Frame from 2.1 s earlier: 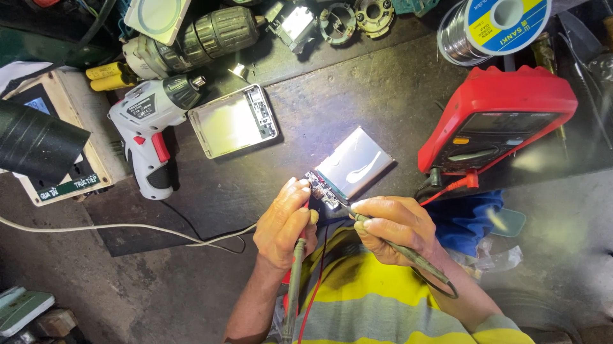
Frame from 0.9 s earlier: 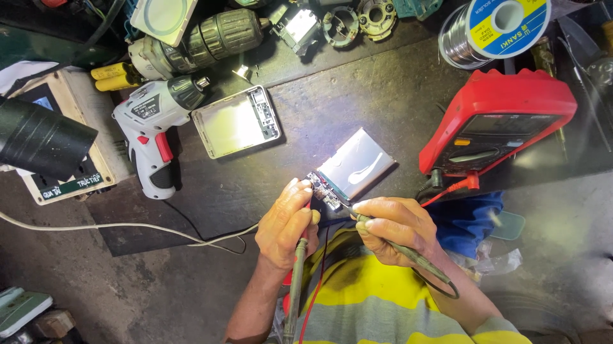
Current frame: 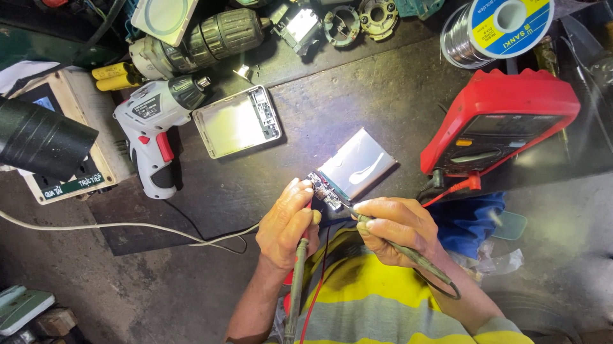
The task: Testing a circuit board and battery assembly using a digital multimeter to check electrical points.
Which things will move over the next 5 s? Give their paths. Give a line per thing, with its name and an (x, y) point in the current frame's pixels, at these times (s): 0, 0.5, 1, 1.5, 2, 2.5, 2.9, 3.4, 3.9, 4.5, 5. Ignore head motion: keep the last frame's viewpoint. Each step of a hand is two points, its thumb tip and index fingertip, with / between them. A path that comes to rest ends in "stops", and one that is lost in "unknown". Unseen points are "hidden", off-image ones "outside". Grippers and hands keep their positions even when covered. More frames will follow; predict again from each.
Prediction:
right hand: (356, 230)/(356, 221) (355, 229)/(357, 221) (355, 230)/(357, 221) (356, 230)/(360, 224) (356, 229)/(359, 225) (359, 228)/(364, 228) (359, 228)/(363, 227) (357, 229)/(362, 224) (356, 230)/(363, 226) (354, 228)/(360, 223) (359, 228)/(366, 229)

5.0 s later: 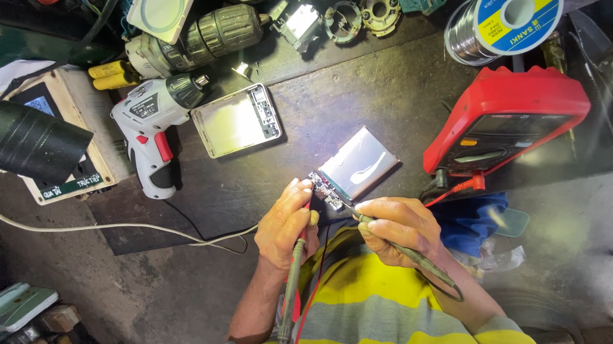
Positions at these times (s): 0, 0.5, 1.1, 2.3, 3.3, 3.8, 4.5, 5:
right hand: (360, 228)/(366, 230) (365, 234)/(375, 228) (361, 232)/(363, 232) (353, 234)/(357, 225) (356, 234)/(354, 218) (366, 235)/(376, 227) (363, 229)/(361, 229) (359, 230)/(366, 228)

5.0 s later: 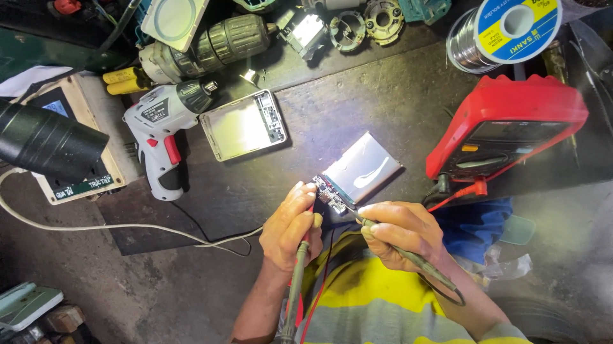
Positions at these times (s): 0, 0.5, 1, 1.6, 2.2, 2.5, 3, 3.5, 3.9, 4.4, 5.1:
red multimeter probe with taped handle: (303, 248) (287, 243) stops
left hand: (322, 217)/(314, 213) (311, 216)/(303, 210) (311, 214)/(303, 207) (313, 214)/(305, 207) (313, 212)/(305, 207) (314, 213)/(305, 207) (311, 214)/(312, 213) (309, 212)/(303, 207) stops

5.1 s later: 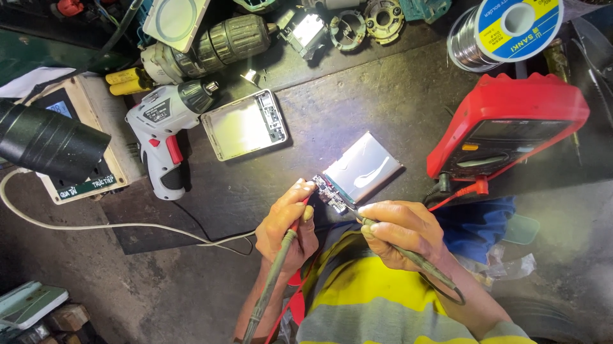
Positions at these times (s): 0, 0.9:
right hand: (361, 231)/(365, 226) (368, 238)/(379, 230)

